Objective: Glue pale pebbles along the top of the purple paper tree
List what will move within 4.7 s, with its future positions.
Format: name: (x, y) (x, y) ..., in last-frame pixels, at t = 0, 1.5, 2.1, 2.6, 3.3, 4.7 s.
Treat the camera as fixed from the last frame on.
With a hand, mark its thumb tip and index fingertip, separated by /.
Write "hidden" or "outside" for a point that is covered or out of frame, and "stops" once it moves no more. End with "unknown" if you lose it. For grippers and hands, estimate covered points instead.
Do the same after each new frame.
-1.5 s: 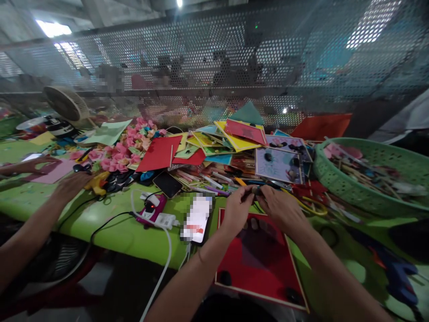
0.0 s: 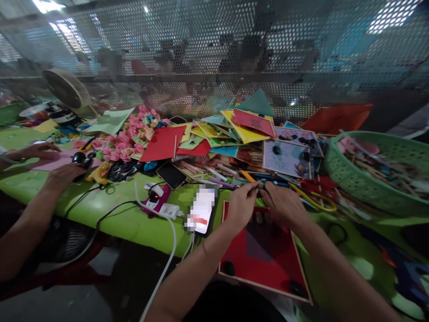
right hand: (260, 190)/(264, 194) (263, 194)/(261, 198) (264, 192)/(262, 197) (263, 191)/(263, 197) (267, 191)/(271, 200) (270, 187)/(268, 179)

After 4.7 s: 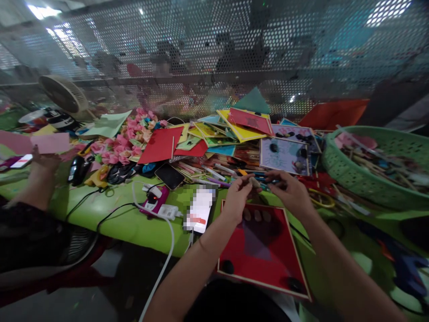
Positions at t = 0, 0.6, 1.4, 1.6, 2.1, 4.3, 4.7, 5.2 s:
brownish oval pebble: (255, 183) (267, 184) (279, 235) (276, 231) (275, 230) (271, 227) stops
left hand: (253, 183)/(253, 175) (258, 185)/(257, 174) (233, 172)/(231, 164) (234, 173)/(232, 165) (234, 172)/(233, 165) (248, 187)/(242, 177) (252, 182)/(249, 174) (267, 193)/(272, 185)
right hand: (267, 184)/(265, 177) (264, 191)/(267, 181) (279, 231)/(291, 235) (281, 234)/(290, 234) (286, 235)/(284, 230) (352, 155)/(357, 152) (359, 139)/(366, 143) (319, 189)/(324, 182)

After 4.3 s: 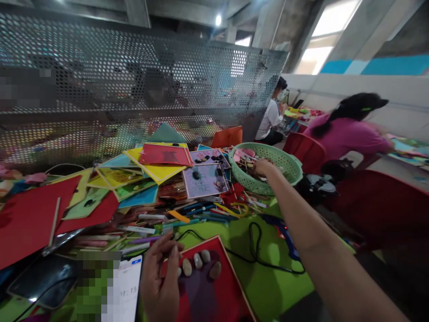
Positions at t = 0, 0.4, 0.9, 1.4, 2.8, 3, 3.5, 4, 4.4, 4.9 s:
pale oval pebble: hidden hidden (222, 224) (189, 231) (197, 233) (194, 232) stops
left hand: (174, 249)/(167, 236) (177, 242)/(174, 230) (195, 248)/(198, 234) (186, 241)/(190, 234) (194, 240)/(197, 236) stops
right hand: (247, 167)/(249, 164) (243, 163)/(248, 163) (228, 230)/(230, 219) (191, 234)/(195, 230) (201, 235)/(205, 241) (197, 236)/(204, 242) stops

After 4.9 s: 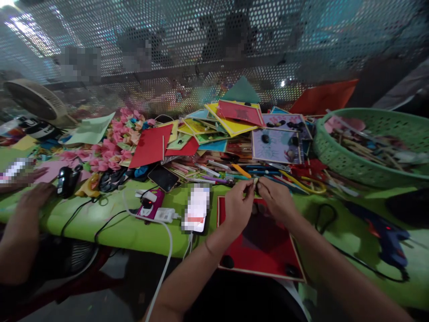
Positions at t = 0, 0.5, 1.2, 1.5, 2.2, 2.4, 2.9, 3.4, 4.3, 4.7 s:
right hand: (258, 184)/(262, 193) (263, 185)/(268, 194) (257, 184)/(261, 191) (258, 183)/(261, 190) (257, 182)/(261, 191) (257, 182)/(261, 190) (259, 183)/(257, 192) (261, 185)/(259, 194) (258, 180)/(254, 189) (259, 181)/(260, 190)

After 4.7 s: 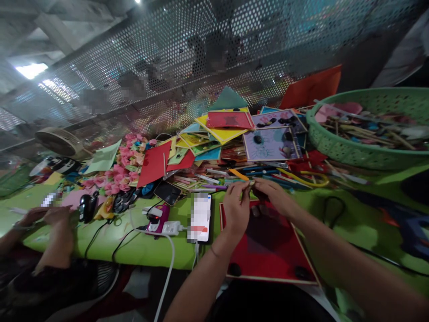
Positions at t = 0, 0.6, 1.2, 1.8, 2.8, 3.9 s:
pale oval pebble: (252, 183) (252, 184) (247, 185) (246, 182) (263, 189) (276, 211)
left hand: (248, 188)/(252, 185) (247, 184)/(251, 183) (244, 181)/(246, 184) (243, 182)/(243, 180) (242, 181)/(240, 179) (240, 180)/(239, 179)
right hand: (254, 183)/(257, 193) (255, 189)/(262, 195) (256, 186)/(257, 194) (253, 183)/(247, 177) (263, 193)/(260, 187) (280, 214)/(274, 206)

